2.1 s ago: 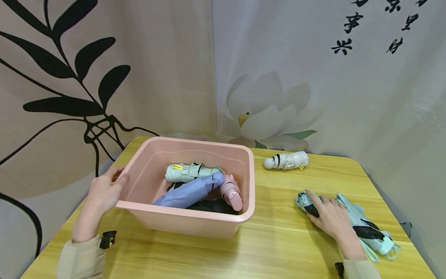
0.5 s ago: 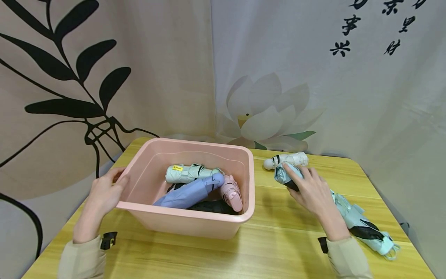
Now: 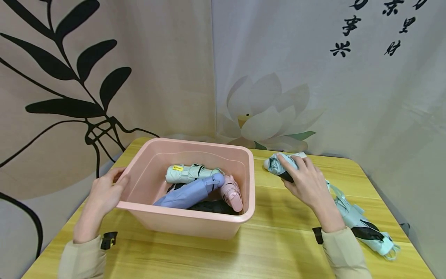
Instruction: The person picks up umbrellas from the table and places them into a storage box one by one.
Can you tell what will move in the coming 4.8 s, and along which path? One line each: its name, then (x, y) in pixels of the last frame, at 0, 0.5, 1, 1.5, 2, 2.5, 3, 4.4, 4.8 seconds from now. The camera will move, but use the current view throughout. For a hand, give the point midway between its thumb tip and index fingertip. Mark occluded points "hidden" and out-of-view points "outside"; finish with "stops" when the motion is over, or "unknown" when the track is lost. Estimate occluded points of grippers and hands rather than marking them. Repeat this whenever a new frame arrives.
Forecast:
light blue and black folded umbrella: (295, 174) (290, 166) (280, 155) (265, 146) (244, 138) (220, 137) (202, 142) (201, 166) (200, 173)
right hand: (276, 168) (270, 161) (257, 153) (241, 145) (221, 135) (194, 138) (175, 143) (180, 166) (181, 168)

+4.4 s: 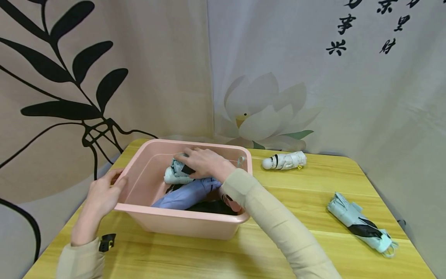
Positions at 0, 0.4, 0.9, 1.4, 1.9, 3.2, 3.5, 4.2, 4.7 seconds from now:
light blue and black folded umbrella: (360, 224) (360, 224) (360, 224) (360, 224) (360, 224) (357, 221) (358, 221) (345, 215) (333, 204)
right hand: (177, 167) (178, 169) (184, 155) (228, 143) (279, 161) (336, 208) (336, 208) (327, 203) (315, 193)

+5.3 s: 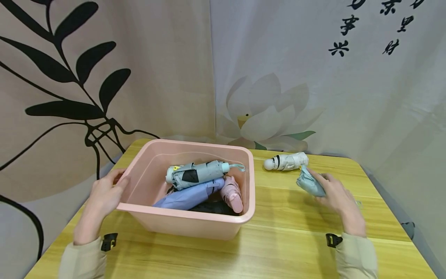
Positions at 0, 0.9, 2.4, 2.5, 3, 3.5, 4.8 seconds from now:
light blue and black folded umbrella: (325, 191) (312, 175) (279, 149) (276, 148) (263, 141) (239, 138) (188, 144)
right hand: (307, 181) (295, 170) (261, 149) (259, 148) (244, 141) (221, 138) (168, 148)

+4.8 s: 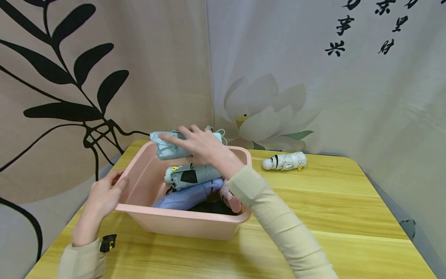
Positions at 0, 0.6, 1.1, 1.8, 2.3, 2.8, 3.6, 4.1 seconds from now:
light blue and black folded umbrella: (186, 144) (191, 152) (194, 159) (196, 162) stops
right hand: (166, 149) (174, 157) (177, 163) (182, 157) (210, 143) (244, 142) (274, 154) (277, 163)

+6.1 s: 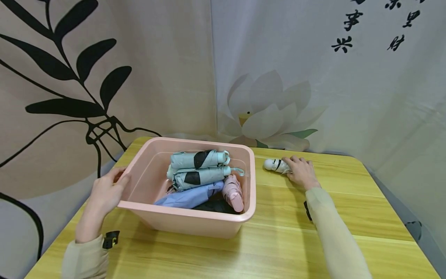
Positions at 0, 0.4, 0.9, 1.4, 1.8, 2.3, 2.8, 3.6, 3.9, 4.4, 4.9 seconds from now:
white folded umbrella: (287, 167) (287, 166) (286, 165) (285, 159) (284, 153) (281, 144) (275, 136) (251, 133) (238, 135) (216, 143) (199, 155)
right hand: (280, 166) (279, 166) (278, 164) (278, 157) (278, 151) (275, 143) (271, 136) (251, 134) (240, 136) (217, 145) (199, 153)

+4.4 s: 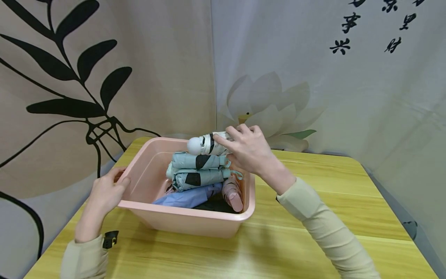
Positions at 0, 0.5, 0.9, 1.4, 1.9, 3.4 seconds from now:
white folded umbrella: (217, 143) (200, 155) (192, 159) (194, 166) (194, 169) (201, 185)
right hand: (218, 145) (200, 153) (192, 157) (191, 163) (191, 166) (212, 169)

